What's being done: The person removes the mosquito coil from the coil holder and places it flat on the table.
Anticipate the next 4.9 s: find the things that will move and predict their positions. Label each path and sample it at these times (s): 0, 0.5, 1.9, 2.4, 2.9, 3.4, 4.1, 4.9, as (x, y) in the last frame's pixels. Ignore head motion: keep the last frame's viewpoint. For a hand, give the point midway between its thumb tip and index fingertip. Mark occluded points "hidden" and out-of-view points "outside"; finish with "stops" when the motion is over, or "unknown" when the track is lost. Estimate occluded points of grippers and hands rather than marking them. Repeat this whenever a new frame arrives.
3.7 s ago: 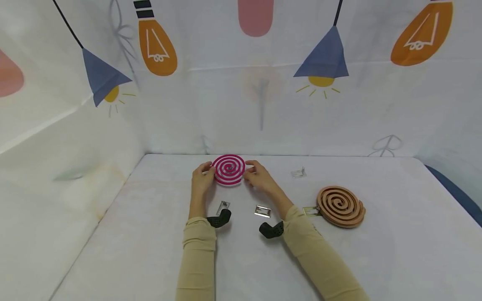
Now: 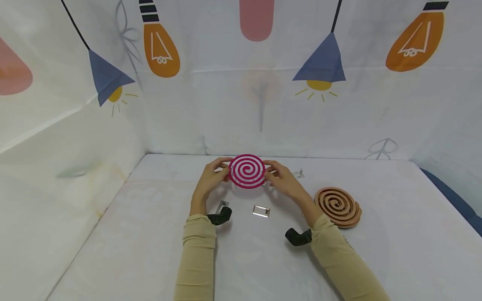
pink spiral mosquito coil: (247, 171) (252, 170) (270, 175) (276, 176) (279, 176) (281, 178) (289, 179) (300, 180)
left hand: (230, 165) (235, 165) (254, 168) (259, 168) (263, 169) (265, 170) (272, 172) (285, 175)
right hand: (264, 168) (269, 167) (288, 169) (293, 168) (296, 170) (298, 171) (305, 171) (317, 172)

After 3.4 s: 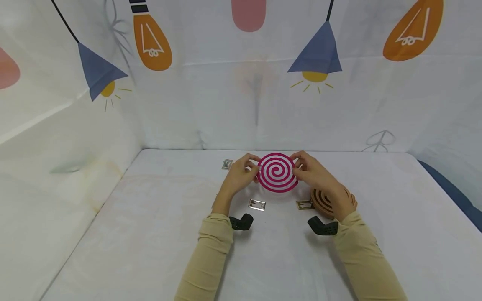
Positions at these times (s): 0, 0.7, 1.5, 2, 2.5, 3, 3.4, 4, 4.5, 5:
pink spiral mosquito coil: (276, 172) (285, 173) (295, 174) (301, 175) (307, 178) (313, 180) (320, 183) (331, 189) (334, 191) (336, 194)
left hand: (261, 164) (268, 166) (280, 169) (286, 172) (291, 176) (297, 179) (303, 184) (312, 191) (315, 193) (317, 196)
right hand: (293, 165) (301, 165) (312, 165) (318, 167) (323, 169) (327, 170) (336, 173) (344, 177) (347, 180) (348, 183)

